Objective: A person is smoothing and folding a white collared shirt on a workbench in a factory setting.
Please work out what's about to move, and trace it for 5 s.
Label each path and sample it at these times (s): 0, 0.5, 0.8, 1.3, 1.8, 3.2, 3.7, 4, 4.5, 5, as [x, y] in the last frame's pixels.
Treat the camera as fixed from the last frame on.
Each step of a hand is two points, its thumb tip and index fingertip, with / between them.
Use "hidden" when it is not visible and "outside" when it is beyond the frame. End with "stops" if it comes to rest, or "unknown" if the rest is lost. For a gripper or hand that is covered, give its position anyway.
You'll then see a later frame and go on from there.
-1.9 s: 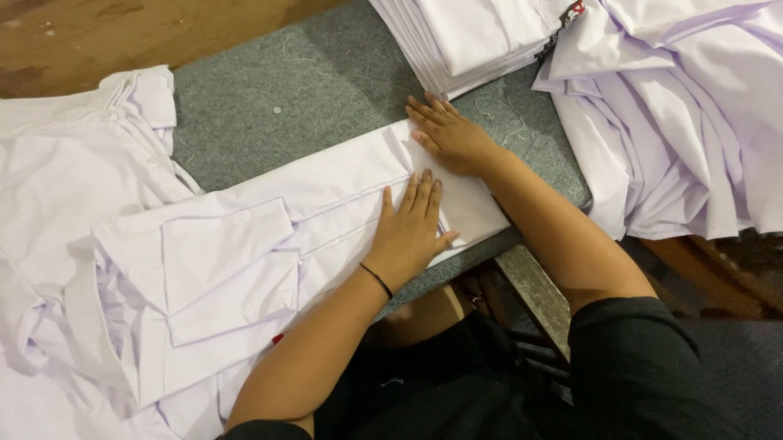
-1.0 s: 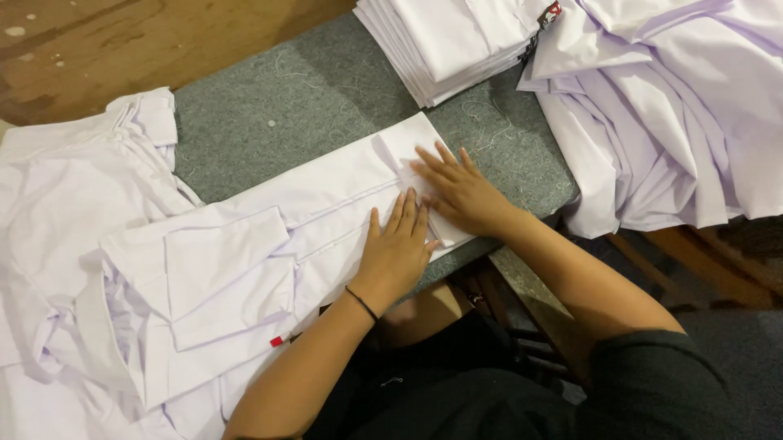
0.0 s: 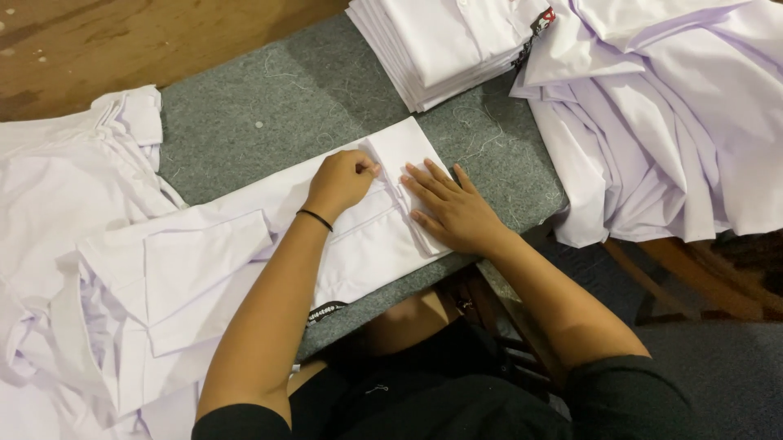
white collared shirt: [273, 255] [275, 254] [274, 256] [276, 256] [266, 265] [159, 303] [156, 308] [159, 307] [166, 300] [202, 280]
left hand: [376, 172]/[376, 172] [324, 130]/[305, 106] [394, 160]/[398, 150] [413, 216]/[412, 196] [401, 200]/[392, 178] [113, 320]/[126, 298] [104, 335]/[118, 312] [102, 339]/[95, 317] [108, 341]/[97, 310] [123, 340]/[112, 304]
right hand: [414, 216]/[402, 181] [414, 217]/[403, 182] [414, 216]/[407, 178] [434, 189]/[450, 154] [409, 183]/[409, 152] [188, 385]/[174, 361] [196, 374]/[181, 364] [205, 363]/[187, 354] [273, 396]/[244, 357] [344, 337]/[346, 315]

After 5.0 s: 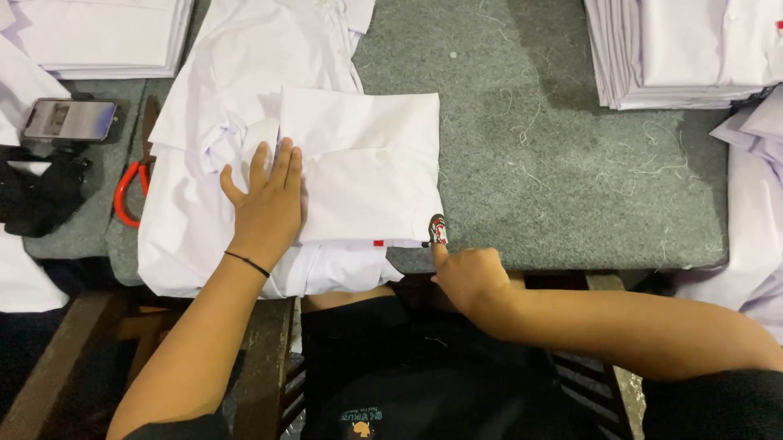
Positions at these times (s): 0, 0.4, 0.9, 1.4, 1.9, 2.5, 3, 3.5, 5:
white collared shirt: [361, 169] [361, 169] [359, 167] [360, 169] [360, 171] [353, 171] [358, 173] [440, 135] [477, 179]
left hand: [292, 184]/[294, 151] [286, 188]/[292, 154] [403, 191]/[383, 143] [443, 253]/[454, 216] [444, 279]/[455, 240] [267, 233]/[258, 247] [292, 197]/[303, 211] [349, 148]/[317, 103] [456, 97]/[476, 54]
right hand: [440, 279]/[450, 262] [449, 303]/[445, 254] [406, 160]/[387, 136] [426, 148]/[414, 118] [411, 149]/[392, 116] [347, 224]/[338, 194] [330, 207]/[302, 176] [563, 59]/[543, 58] [520, 85]/[520, 85]

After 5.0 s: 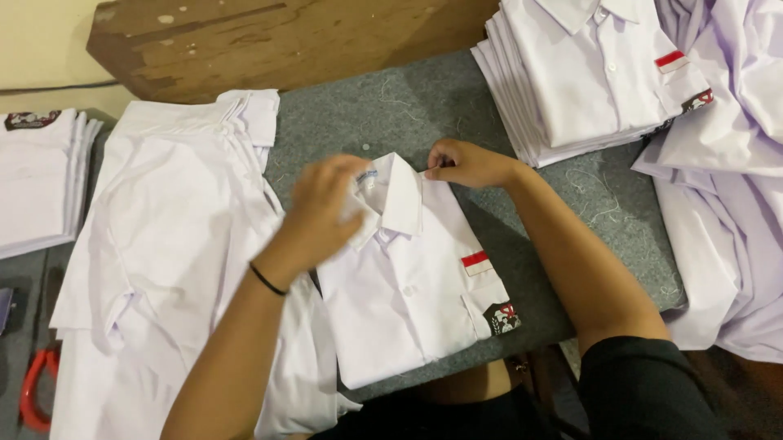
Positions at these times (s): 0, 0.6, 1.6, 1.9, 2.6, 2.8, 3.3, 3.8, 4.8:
white collared shirt: [410, 279] [406, 259] [400, 269] [400, 269] [401, 268] [398, 267] [391, 265] stops
left hand: [360, 214]/[367, 170] [498, 336]/[516, 307] [495, 299]/[502, 316] [500, 307]/[502, 322] [515, 360]/[544, 337] [508, 358]/[522, 305] [473, 355]/[504, 323] [299, 211]/[305, 213] [308, 205]/[299, 218]
right hand: [427, 175]/[430, 171] [429, 169]/[435, 168] [420, 171]/[431, 177] [418, 172]/[433, 175] [424, 154]/[434, 159] [423, 165]/[441, 169] [425, 147]/[450, 157] [327, 362]/[312, 348] [332, 374]/[317, 356]

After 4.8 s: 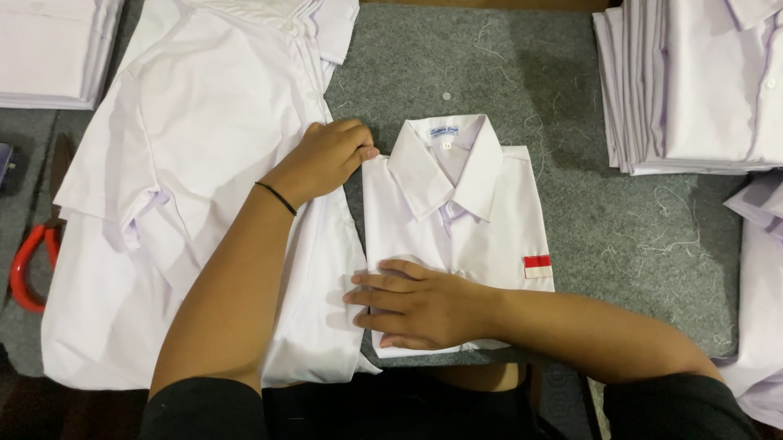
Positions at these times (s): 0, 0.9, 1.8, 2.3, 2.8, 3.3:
left hand: [376, 149]/[360, 161] [379, 174]/[370, 160] [382, 167]/[373, 163] [385, 164]/[377, 159] stops
right hand: [380, 348]/[362, 322] [387, 330]/[384, 306] [488, 174]/[486, 172] [572, 98]/[589, 95] [527, 127]/[529, 119] [510, 137]/[515, 130]

